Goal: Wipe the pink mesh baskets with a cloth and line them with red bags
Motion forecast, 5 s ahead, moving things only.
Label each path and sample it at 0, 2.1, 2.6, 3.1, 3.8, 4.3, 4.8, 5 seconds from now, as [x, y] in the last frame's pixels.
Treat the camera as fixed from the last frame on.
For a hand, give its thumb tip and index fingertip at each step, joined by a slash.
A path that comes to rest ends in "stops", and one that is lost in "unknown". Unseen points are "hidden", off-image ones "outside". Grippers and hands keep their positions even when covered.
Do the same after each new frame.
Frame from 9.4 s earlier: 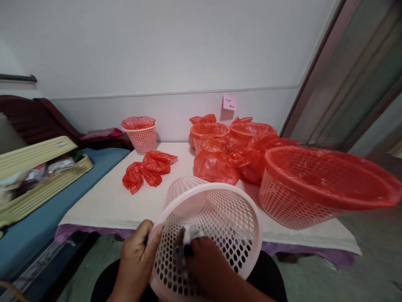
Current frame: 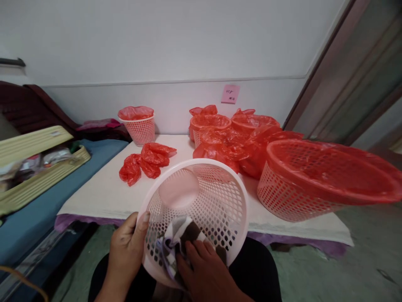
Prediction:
pink mesh basket: [192, 216] [204, 230] [201, 225] [206, 216] [204, 225] [209, 234] [217, 234] [209, 233]
brown, grey and white striped cloth: [180, 240] [178, 252] [186, 252] [179, 231] [199, 224] [195, 228] [190, 231] [188, 233]
left hand: [150, 214]/[150, 226] [159, 241]/[160, 254] [153, 215]/[149, 231] [165, 223]/[161, 236] [162, 237]/[165, 247] [165, 247]/[163, 263] [175, 248]/[168, 265] [164, 237]/[162, 250]
right hand: [181, 275]/[176, 257] [170, 247]/[163, 237] [188, 275]/[190, 272] [171, 272]/[169, 244] [206, 243]/[200, 238] [183, 222]/[180, 218] unknown

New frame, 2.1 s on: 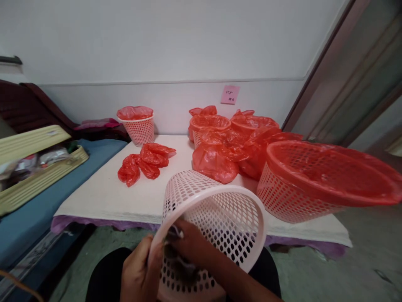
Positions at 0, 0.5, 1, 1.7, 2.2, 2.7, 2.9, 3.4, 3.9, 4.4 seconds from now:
pink mesh basket: [205, 232] [202, 227] [207, 217] [205, 226] [210, 236] [218, 236] [210, 235] [203, 233] [206, 232] [203, 230]
brown, grey and white striped cloth: [178, 254] [186, 254] [180, 232] [200, 225] [195, 229] [190, 233] [188, 234] [222, 238] [212, 232] [235, 217]
left hand: [159, 243]/[160, 257] [153, 217]/[149, 233] [165, 225]/[161, 238] [163, 239]/[165, 249] [166, 249]/[163, 266] [176, 251]/[168, 268] [164, 239]/[162, 252] [157, 228]/[158, 239] [166, 224]/[159, 240] [163, 213]/[154, 230]
right hand: [170, 249]/[163, 239] [188, 278]/[190, 274] [172, 274]/[169, 246] [206, 244]/[200, 239] [183, 223]/[180, 218] unknown

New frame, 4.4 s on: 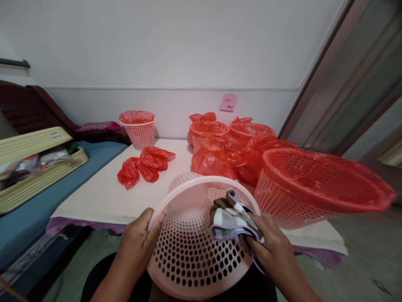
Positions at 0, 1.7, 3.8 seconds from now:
brown, grey and white striped cloth: [232, 221] hidden [177, 225]
left hand: [163, 216]/[154, 232] [167, 255]/[164, 269] [160, 247]/[163, 247]
right hand: [251, 231]/[244, 215] [183, 228]/[180, 219] [177, 226]/[174, 220]

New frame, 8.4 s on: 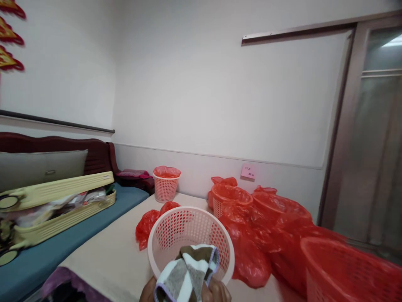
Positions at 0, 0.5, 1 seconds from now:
brown, grey and white striped cloth: [188, 273] [188, 268] [188, 264]

